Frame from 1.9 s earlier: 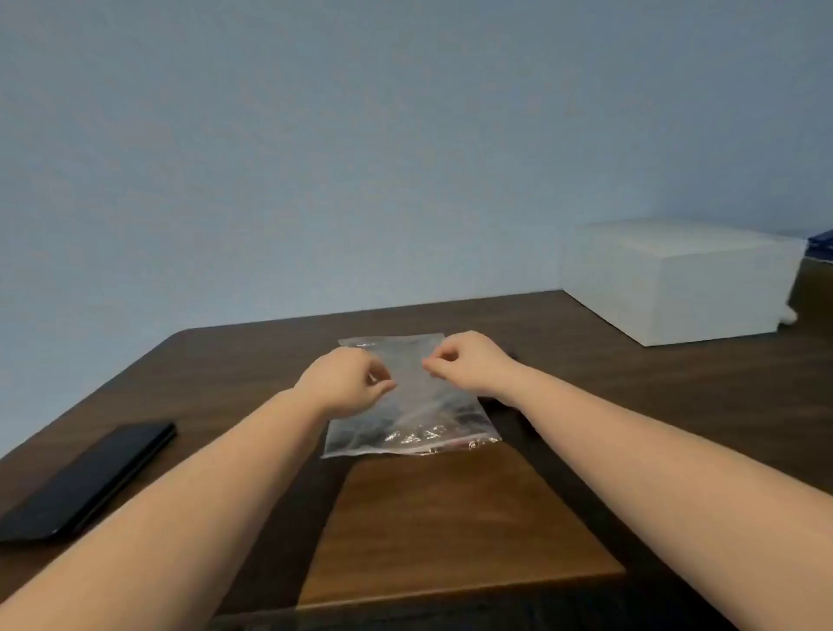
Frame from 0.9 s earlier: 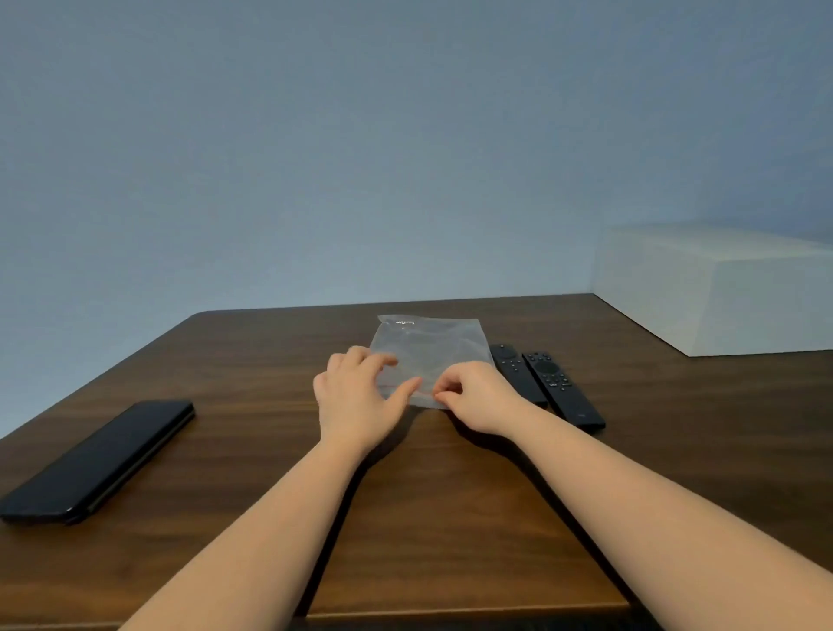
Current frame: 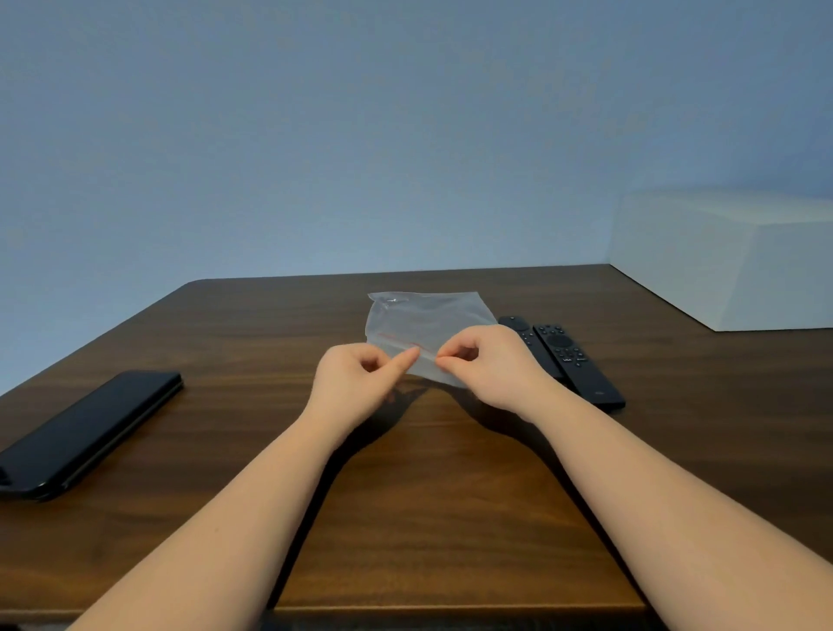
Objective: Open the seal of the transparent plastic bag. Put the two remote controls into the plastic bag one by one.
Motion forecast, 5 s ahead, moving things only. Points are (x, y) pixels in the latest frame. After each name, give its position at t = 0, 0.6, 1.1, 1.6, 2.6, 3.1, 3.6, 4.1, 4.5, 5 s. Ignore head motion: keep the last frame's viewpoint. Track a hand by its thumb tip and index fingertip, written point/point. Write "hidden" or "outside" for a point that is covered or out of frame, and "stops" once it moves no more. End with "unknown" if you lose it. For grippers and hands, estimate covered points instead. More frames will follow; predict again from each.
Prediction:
transparent plastic zip bag: (427, 330) (430, 322) (427, 326) (426, 328) (430, 330) (412, 326) (424, 328) (426, 326) (426, 322) (455, 324)
black remote control: (531, 345) (531, 345) (531, 345) (531, 345) (531, 345) (531, 345) (519, 332) (498, 258) (455, 377) (430, 365)
left hand: (416, 347)/(395, 388) (407, 357)/(427, 371) (405, 366)/(420, 381) (396, 378)/(412, 392) (371, 372)/(390, 350) (383, 347)/(382, 341) (387, 350)/(394, 337) (394, 368)/(397, 357) (394, 362)/(398, 344) (420, 372)/(431, 359)
right hand: (435, 353)/(429, 354) (421, 357)/(424, 364) (428, 341)/(433, 354) (445, 357)/(423, 332) (465, 336)/(448, 320) (515, 324)/(522, 325) (516, 359)/(525, 347) (521, 291)/(530, 269) (492, 376)/(482, 355) (428, 370)/(451, 358)

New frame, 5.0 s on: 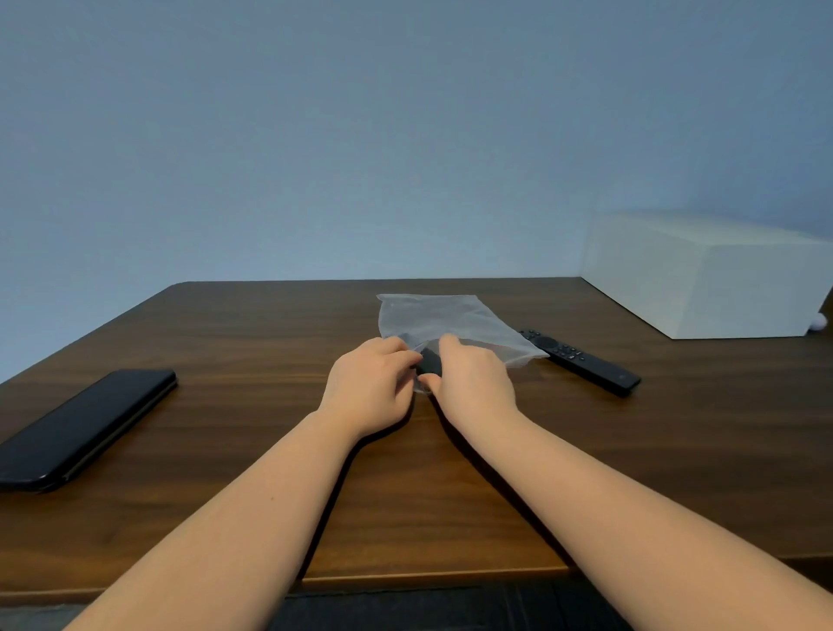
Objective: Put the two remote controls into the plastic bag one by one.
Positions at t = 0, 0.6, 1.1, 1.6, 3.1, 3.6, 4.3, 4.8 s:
black remote control: (427, 362) (403, 348) (393, 337) (395, 332) (392, 325) stops
black remote control: (581, 360) (581, 360) (581, 360) (581, 360) (503, 321) (499, 368) (447, 355) (434, 342)
left hand: (412, 372)/(422, 360) (409, 373)/(421, 375) (405, 368)/(419, 367) (403, 369)/(416, 367) (410, 376)/(424, 326) (409, 374)/(424, 324) (407, 375)/(422, 333) (402, 375)/(421, 334)
right hand: (420, 370)/(441, 359) (412, 375)/(411, 370) (412, 357)/(411, 361) (425, 348)/(428, 356) (518, 337)/(510, 316) (487, 372)/(489, 360) (468, 373)/(466, 359) (465, 364)/(470, 369)

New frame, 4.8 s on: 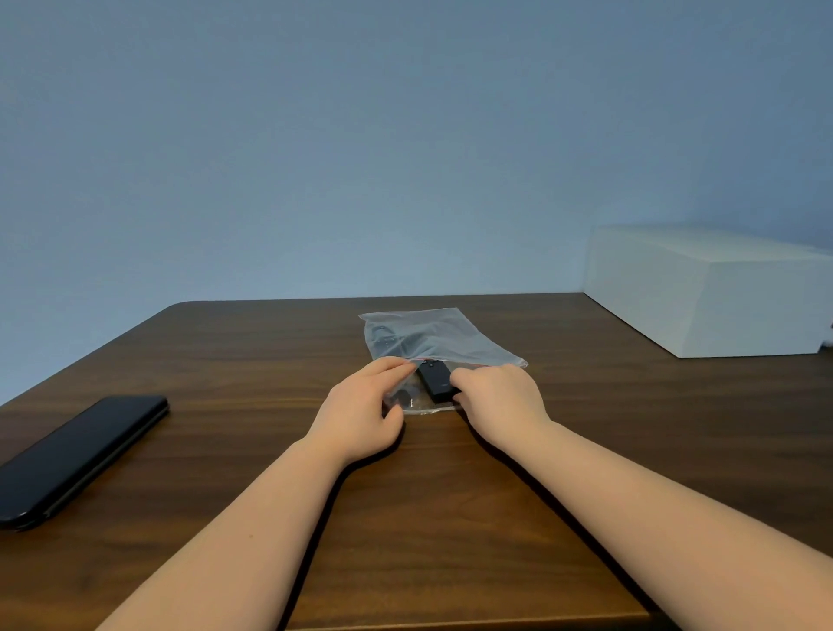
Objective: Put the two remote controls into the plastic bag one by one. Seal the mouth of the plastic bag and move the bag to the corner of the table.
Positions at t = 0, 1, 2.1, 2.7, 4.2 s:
transparent plastic zip bag: (432, 349) (429, 352) (431, 345) (430, 345) (444, 363)
black remote control: (429, 367) (415, 345) stops
left hand: (397, 400)/(417, 357) (406, 402)/(400, 401) (395, 381)/(394, 377) (395, 380)/(396, 379) (393, 409)/(392, 414)
right hand: (463, 387)/(467, 393) (486, 383)/(461, 384) (414, 368)/(407, 367) (398, 374)/(392, 377) (558, 386)/(535, 391)

